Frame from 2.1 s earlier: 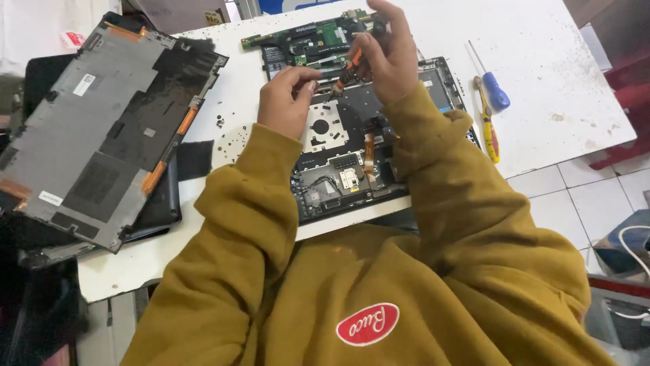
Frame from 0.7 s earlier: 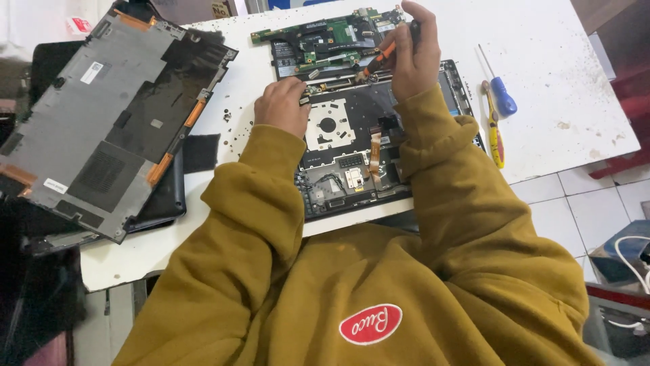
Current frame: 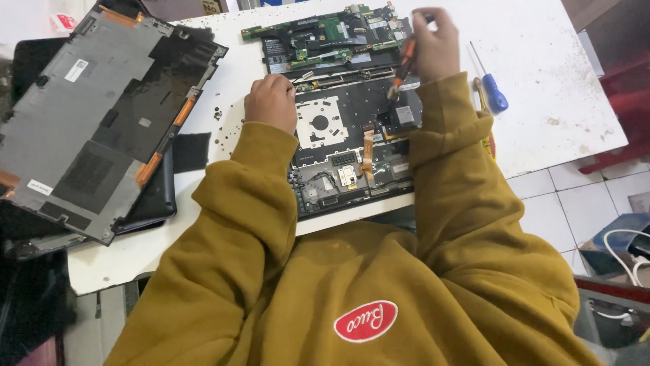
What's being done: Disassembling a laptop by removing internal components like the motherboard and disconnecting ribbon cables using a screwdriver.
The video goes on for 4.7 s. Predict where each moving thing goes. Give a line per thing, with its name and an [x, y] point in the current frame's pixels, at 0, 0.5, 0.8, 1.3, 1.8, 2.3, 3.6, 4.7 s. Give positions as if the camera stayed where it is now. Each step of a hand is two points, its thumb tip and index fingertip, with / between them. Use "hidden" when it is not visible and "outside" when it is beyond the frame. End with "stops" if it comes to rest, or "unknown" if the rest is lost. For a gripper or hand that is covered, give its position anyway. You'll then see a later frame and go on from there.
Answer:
orange and black screwdriver: [404, 61] [378, 115] stops
yellow toothbrush: [483, 107] [483, 107] [483, 107] [483, 107] [483, 107] [483, 107] [387, 36] [310, 78]
small circuit board with black and orange ribbon cable: [325, 56] [325, 56] [325, 56] [322, 53] [316, 53] [307, 68] [305, 66] [284, 49]
left hand: [289, 92]/[292, 92] [304, 98]/[294, 94] [306, 97]/[295, 89] [302, 87]/[290, 76] [285, 40]/[270, 46] [287, 58]/[299, 56] [297, 78]/[300, 50] [267, 59]/[277, 36]
right hand: [417, 17]/[411, 16] [374, 77]/[377, 79] [360, 40]/[353, 31] [344, 45]/[340, 42] [336, 56]/[328, 40] [339, 59]/[327, 45] [397, 67]/[395, 24] [332, 79]/[311, 71]

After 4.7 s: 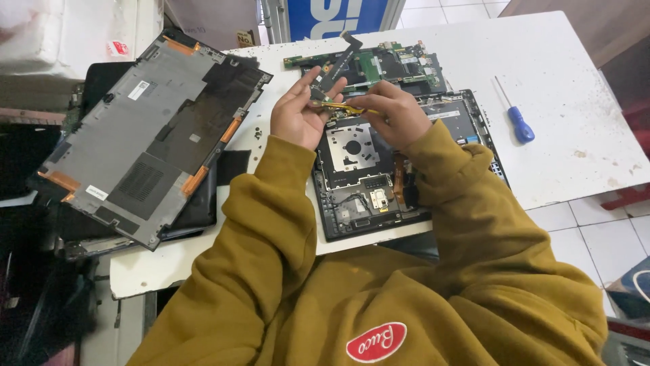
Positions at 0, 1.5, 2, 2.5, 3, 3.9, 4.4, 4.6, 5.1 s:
yellow toothbrush: [353, 109] [350, 96] [342, 102] [342, 110] [378, 90] [382, 107] [367, 107] [377, 94] [373, 103]
small circuit board with black and orange ribbon cable: [325, 81] [314, 76] [326, 82] [324, 88] [338, 106] [355, 143] [351, 132] [353, 114] [349, 112]
left hand: [309, 90]/[319, 70] [295, 86]/[304, 65] [295, 84]/[307, 66] [299, 83]/[310, 69] [323, 104]/[327, 90] [346, 140]/[341, 111] [338, 110]/[335, 105] [349, 115]/[348, 101] [348, 115]/[353, 107]
right hand: [367, 110]/[349, 102] [367, 105]/[353, 95] [358, 110]/[344, 100] [360, 115]/[343, 109] [387, 99]/[377, 87] [374, 125]/[365, 103] [364, 131]/[351, 96] [369, 117]/[363, 82] [370, 126]/[359, 93]

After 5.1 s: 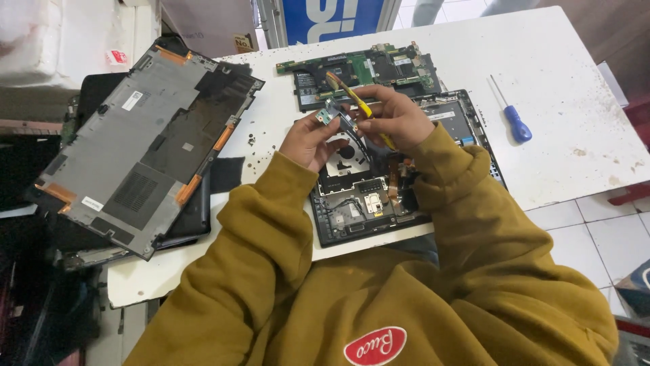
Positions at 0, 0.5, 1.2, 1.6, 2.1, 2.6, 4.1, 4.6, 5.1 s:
yellow toothbrush: [364, 107] [347, 116] [346, 113] [347, 112] [347, 118] [349, 117] [356, 110] [345, 118] [356, 105]
small circuit board with black and orange ribbon cable: [340, 116] [316, 107] [321, 112] [321, 115] [321, 119] [320, 120] [326, 118] [331, 123] [338, 127]
left hand: [340, 119]/[344, 110] [311, 102]/[315, 93] [317, 102]/[325, 98] [315, 105]/[324, 103] [319, 109]/[325, 100] [316, 113]/[322, 104] [323, 116]/[328, 108] [330, 117]/[335, 112] [339, 129]/[344, 121]
right hand: [362, 130]/[350, 96] [357, 127]/[338, 104] [350, 122]/[334, 99] [354, 122]/[339, 100] [355, 127]/[337, 107] [356, 126]/[337, 105] [361, 119]/[344, 99] [353, 128]/[333, 111] [358, 118]/[347, 93]

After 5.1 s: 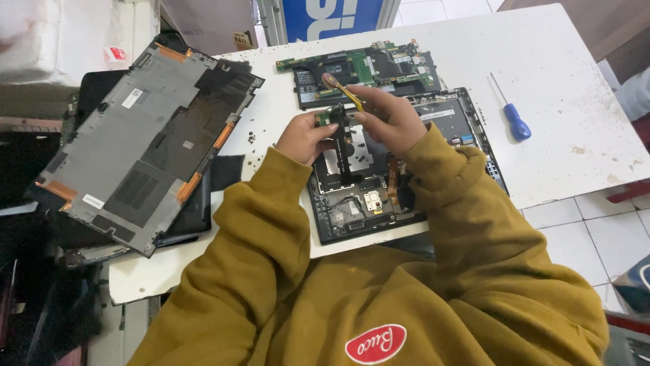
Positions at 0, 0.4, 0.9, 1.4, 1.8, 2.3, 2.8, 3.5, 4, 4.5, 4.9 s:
yellow toothbrush: [355, 102] [364, 115] [376, 90] [353, 103] [358, 99] [350, 109] [352, 107] [364, 90] [378, 80] [384, 73] [381, 77]
small circuit board with black and orange ribbon cable: [338, 124] [351, 133] [347, 123] [324, 106] [324, 105] [324, 106] [324, 105] [323, 104] [297, 91] [287, 114] [304, 95]
left hand: [339, 126]/[344, 118] [353, 136]/[354, 119] [341, 121]/[357, 122] [318, 103]/[335, 100] [318, 105]/[330, 94] [318, 103]/[327, 92] [317, 107]/[324, 100] [317, 106]/[325, 100] [289, 97]/[286, 79] [274, 109]/[272, 91] [298, 99]/[288, 85]
right hand: [358, 115]/[347, 90] [359, 129]/[346, 121] [363, 103]/[359, 89] [359, 111]/[344, 89] [360, 107]/[347, 86] [352, 118]/[339, 95] [355, 116]/[345, 90] [366, 99]/[363, 75] [379, 87]/[376, 65] [387, 80]/[381, 67] [379, 88]/[368, 90]

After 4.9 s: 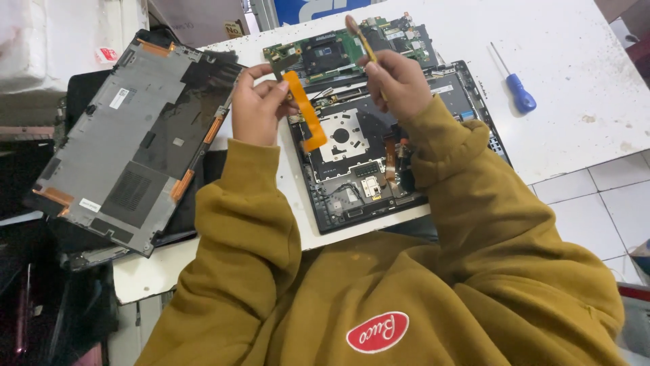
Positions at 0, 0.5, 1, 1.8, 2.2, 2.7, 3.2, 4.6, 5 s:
yellow toothbrush: [372, 56] [367, 75] outside [457, 20] [434, 6] [417, 21] [438, 13] [427, 17] [381, 18]
small circuit board with black and orange ribbon cable: [292, 81] [338, 88] outside [441, 37] hidden hidden hidden hidden hidden
green laptop motherboard: [348, 48] [348, 48] [348, 48] [348, 48] [348, 48] [346, 48] [350, 47] [339, 70] [333, 58]
left hand: [286, 85]/[275, 72] [330, 99]/[320, 89] [355, 125]/[353, 115] [345, 119]/[345, 111] [335, 110]/[332, 99] [321, 99]/[305, 82] [318, 98]/[305, 82] [304, 89]/[304, 91] [304, 85]/[300, 86]
right hand: [370, 67]/[359, 71] [352, 94]/[358, 95] [462, 5]/[468, 20] [453, 32]/[453, 39] [431, 15]/[432, 28] [409, 30]/[411, 38] [422, 37]/[424, 31] [411, 31]/[410, 43] [384, 28]/[377, 17]

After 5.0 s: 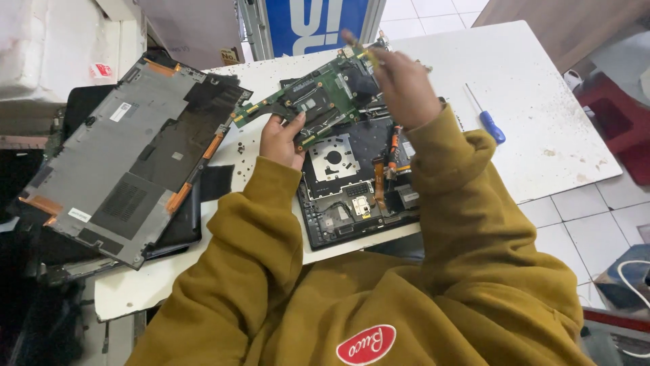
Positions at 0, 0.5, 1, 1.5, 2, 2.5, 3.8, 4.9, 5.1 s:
yellow toothbrush: [374, 59] [339, 98] [333, 106] [355, 90] [355, 87] [355, 90] [361, 82] [361, 85] [347, 88]
green laptop motherboard: [331, 89] [323, 83] [317, 82] [320, 81] [317, 82] [319, 84] [320, 81] [307, 73] [308, 77]
left hand: [302, 112]/[297, 112] [299, 112]/[290, 103] [294, 112]/[284, 101] [295, 111]/[285, 101] [292, 113]/[283, 103] [291, 112]/[283, 104] [293, 110]/[286, 111] [282, 105]/[274, 100] [282, 106]/[273, 101]
right hand: [376, 68]/[370, 58] [348, 107]/[337, 92] [340, 117]/[327, 102] [359, 99]/[354, 79] [357, 98]/[353, 77] [363, 102]/[353, 78] [371, 99]/[361, 75] [367, 98]/[357, 75] [360, 102]/[347, 80]

